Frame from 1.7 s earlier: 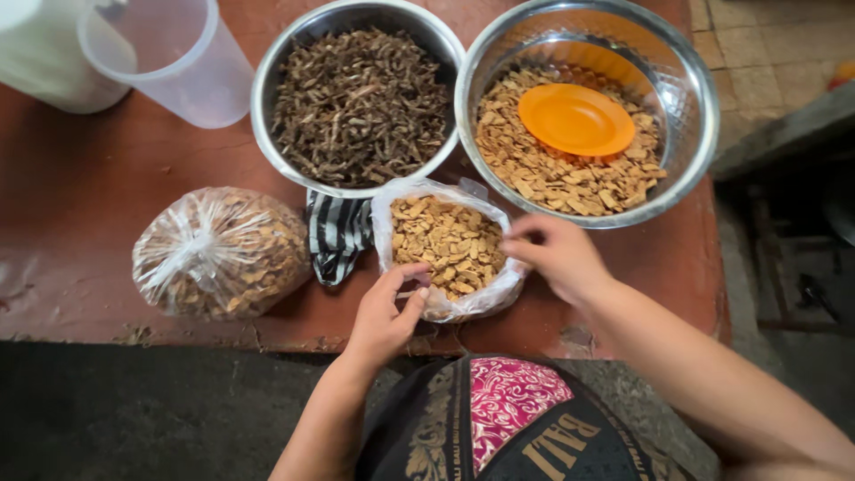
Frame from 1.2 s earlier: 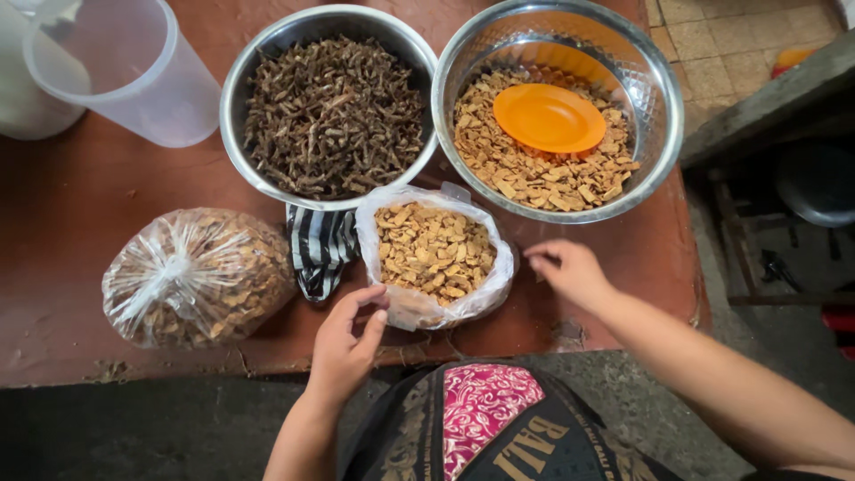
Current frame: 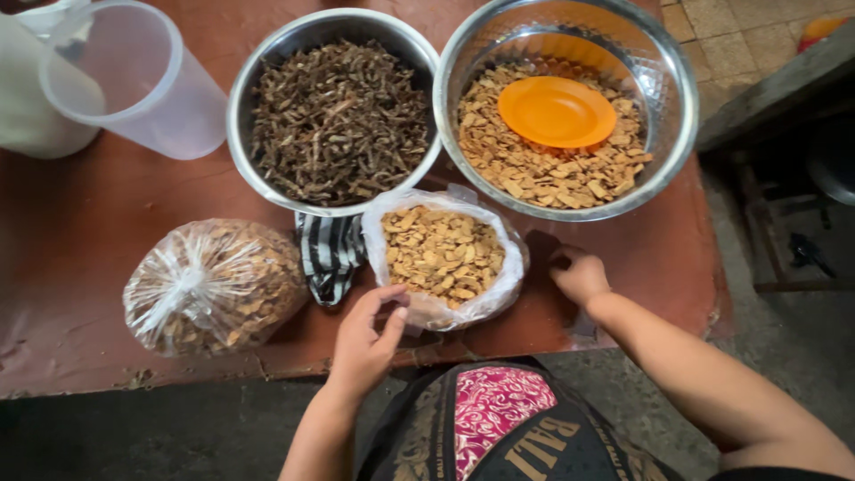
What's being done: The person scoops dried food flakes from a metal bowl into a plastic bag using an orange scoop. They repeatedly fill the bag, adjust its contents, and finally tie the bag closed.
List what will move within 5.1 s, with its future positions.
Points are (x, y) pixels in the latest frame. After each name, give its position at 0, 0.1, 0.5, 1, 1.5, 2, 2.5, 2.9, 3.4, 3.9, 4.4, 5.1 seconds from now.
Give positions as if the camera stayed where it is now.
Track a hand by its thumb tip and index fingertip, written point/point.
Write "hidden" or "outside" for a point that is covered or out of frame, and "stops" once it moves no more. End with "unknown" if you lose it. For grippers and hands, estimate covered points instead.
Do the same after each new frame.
orange plastic plate scoop: (557, 111) (557, 111) (557, 111) (557, 111) (557, 111) (557, 111) (557, 111) (553, 104) (583, 85) (596, 48) (598, 48) (533, 86)
open clear plastic bag of flakes: (444, 258) (444, 257) (437, 257) (438, 256) (470, 254) (477, 246) (492, 249) stops
left hand: (402, 312)/(401, 290) (397, 312)/(394, 289) (388, 292)/(365, 275) (382, 291)/(384, 281) (399, 271)/(379, 258) (416, 244)/(417, 187) (448, 234)/(438, 190) (450, 241)/(442, 207) (450, 224)/(446, 191) (482, 212)/(468, 177) (477, 206)/(448, 173) (476, 209)/(447, 173)
right hand: (554, 266)/(553, 254) (557, 266)/(554, 257) (470, 246)/(466, 237) (506, 252)/(503, 253) (544, 248)/(529, 247) (545, 235)/(534, 232) (586, 112)/(606, 100) (533, 160)/(532, 136) (623, 57)/(608, 65) (608, 50)/(597, 26) (613, 90)/(607, 47) (553, 118)/(514, 103)

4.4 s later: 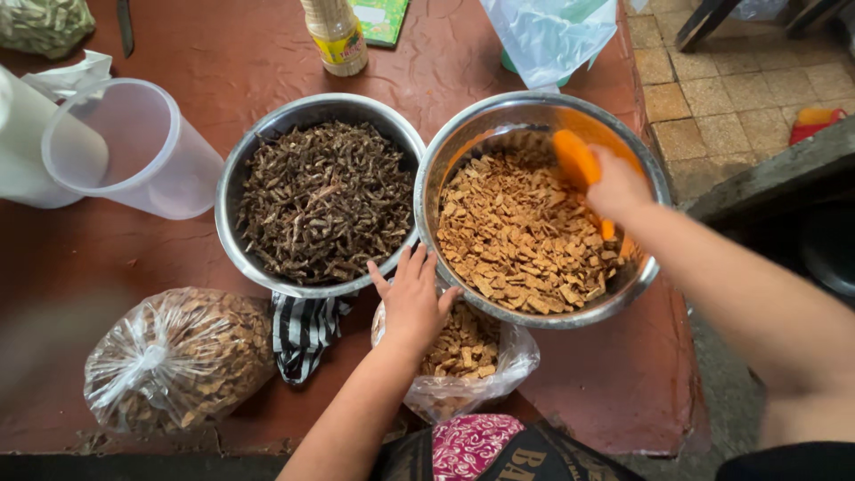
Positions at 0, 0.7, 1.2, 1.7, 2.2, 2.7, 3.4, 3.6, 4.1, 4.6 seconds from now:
orange plastic plate scoop: (577, 160) (512, 194) (577, 159) (571, 152) (539, 172) (524, 185) (553, 187) (556, 187) (556, 189) (529, 214)
open clear plastic bag of flakes: (464, 355) (464, 355) (464, 355) (464, 355) (464, 355) (464, 355) (464, 355) (464, 355) (464, 355) (445, 345)
left hand: (457, 291)/(431, 256) (456, 292)/(430, 254) (456, 292)/(429, 255) (457, 294)/(430, 257) (463, 304)/(429, 260) (460, 305)/(428, 262) (460, 306)/(427, 261) (461, 306)/(428, 257) (418, 362)/(406, 333) (418, 367)/(395, 317)
right hand: (596, 189)/(592, 148) (538, 210)/(501, 192) (599, 155)/(590, 124) (602, 129)/(601, 117) (554, 158)/(553, 145) (536, 163)/(534, 171) (575, 162)/(567, 165) (586, 160)/(576, 164) (595, 171)/(586, 174) (570, 198)/(561, 200)

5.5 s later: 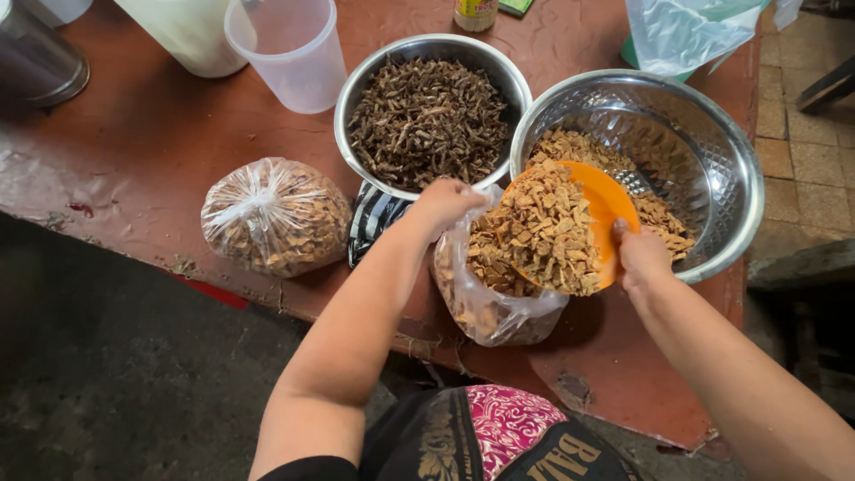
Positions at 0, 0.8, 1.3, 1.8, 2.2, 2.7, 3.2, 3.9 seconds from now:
orange plastic plate scoop: (574, 226) (555, 227) (551, 223) (547, 217) (544, 225) (543, 239) (537, 251) (523, 246)
open clear plastic bag of flakes: (494, 275) (503, 290) (489, 275) (491, 274) (493, 271) stops
left hand: (487, 203)/(477, 202) (513, 245)/(509, 232) (548, 333)/(550, 328) (517, 314)/(518, 311) (516, 307)/(526, 297) (506, 305)/(519, 287) (481, 210)/(450, 188) (447, 187)/(450, 195)
right hand: (618, 217)/(610, 219) (600, 213)/(589, 214) (596, 208)/(588, 209) (592, 202)/(583, 202) (585, 208)/(578, 207) (577, 232)/(579, 218) (565, 251)/(559, 233) (562, 282)/(535, 242)

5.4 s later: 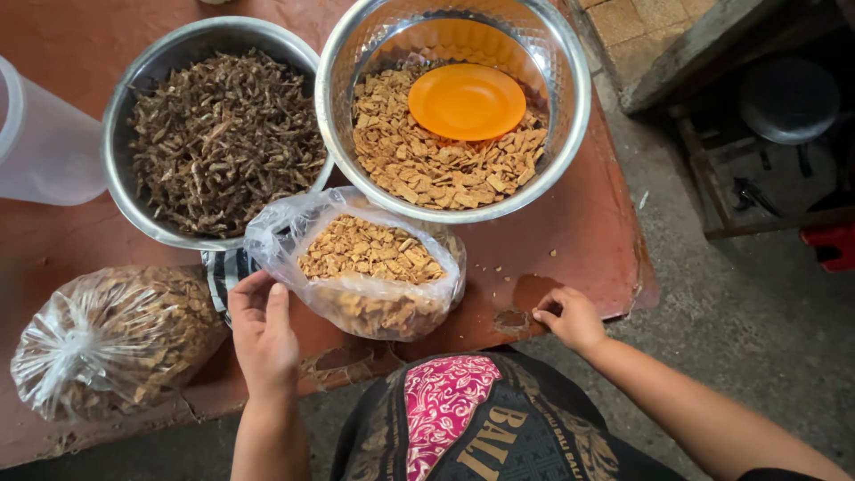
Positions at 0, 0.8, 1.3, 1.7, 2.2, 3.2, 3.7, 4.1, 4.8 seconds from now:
left hand: (277, 289)/(267, 275) (273, 302)/(263, 289) (287, 303)/(277, 290) (287, 305)/(276, 292) (296, 310)/(286, 299) (455, 346)/(468, 331) (467, 336)/(472, 329) (456, 336)/(465, 322) (431, 304)/(434, 296)
right hand: (538, 315)/(544, 308) (547, 302)/(556, 274) (496, 293)/(503, 253) (495, 269)/(490, 257) (499, 263)/(496, 252) (479, 247)/(478, 236) (494, 260)/(481, 242) (493, 261)/(479, 248) (484, 243)/(483, 236)

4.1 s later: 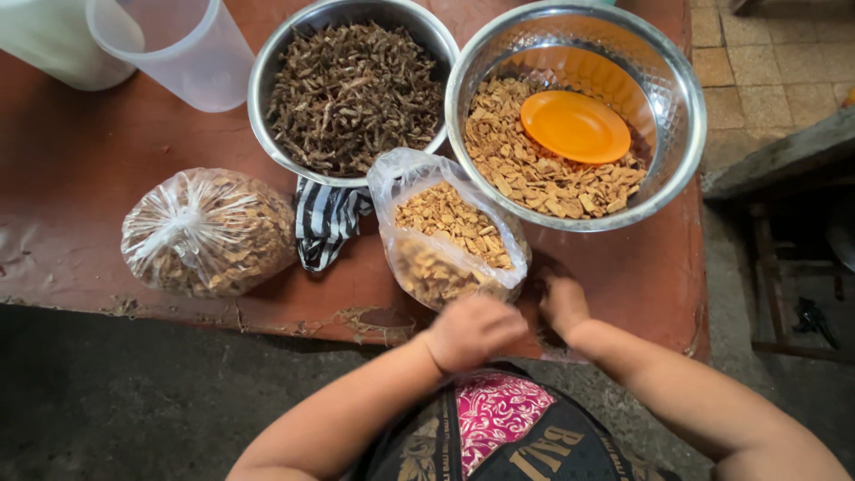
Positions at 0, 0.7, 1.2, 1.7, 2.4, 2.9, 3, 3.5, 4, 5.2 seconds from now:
orange plastic plate scoop: (574, 127) (574, 127) (574, 127) (574, 127) (574, 127) (574, 127) (577, 130) (574, 105) (517, 82) (590, 76)
open clear plastic bag of flakes: (449, 232) (452, 237) (451, 238) (467, 250) (475, 244) (484, 251) stops
large perforated steel bowl: (576, 115) (576, 115) (576, 115) (576, 115) (576, 115) (576, 115) (576, 115) (576, 115) (578, 136) (574, 139)
left hand: (501, 337)/(514, 327) (490, 298)/(498, 290) (489, 303)/(492, 283) (417, 182)/(427, 170) (404, 154)/(417, 151) (413, 178)/(396, 155) (414, 176)/(395, 149) (409, 157)/(407, 148) (451, 179)/(443, 163) (452, 181)/(444, 166)
right hand: (545, 288)/(535, 272) (548, 264)/(549, 258) (515, 249)/(522, 240) (543, 253)/(542, 247) (577, 229)/(574, 220) (617, 147)/(631, 133) (609, 144)/(635, 128) (602, 108)/(611, 89) (536, 83)/(507, 75) (608, 63)/(601, 45)

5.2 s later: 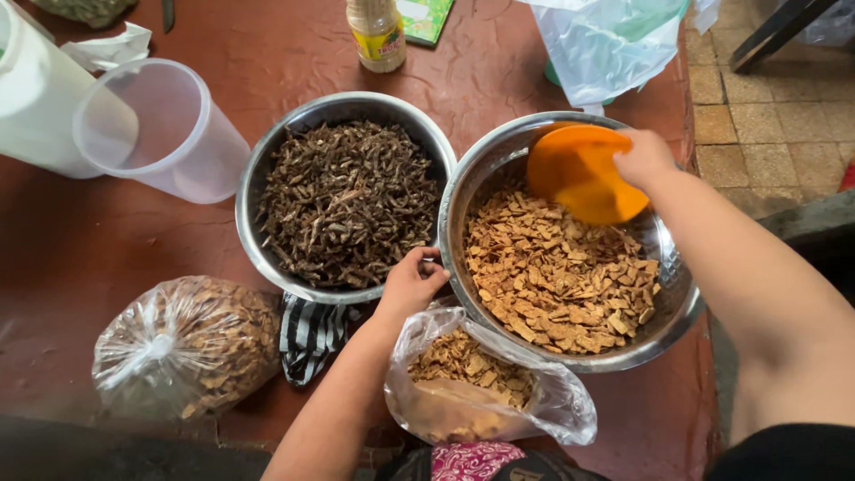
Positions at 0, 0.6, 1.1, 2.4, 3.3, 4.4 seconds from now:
orange plastic plate scoop: (588, 172) (541, 197) (534, 219) (569, 214) (549, 238) (530, 272)
open clear plastic bag of flakes: (478, 379) (478, 379) (478, 379) (487, 372) (480, 358) (463, 370)
left hand: (447, 273)/(439, 255) (450, 273)/(444, 259) (451, 273)/(444, 257) (478, 394)/(468, 355) (414, 383)/(423, 312) (471, 400)/(477, 383)
right hand: (606, 155)/(598, 136) (580, 178)/(582, 172) (555, 192)/(551, 194) (609, 194)/(597, 195) (603, 220)/(589, 221) (581, 245)/(565, 245)

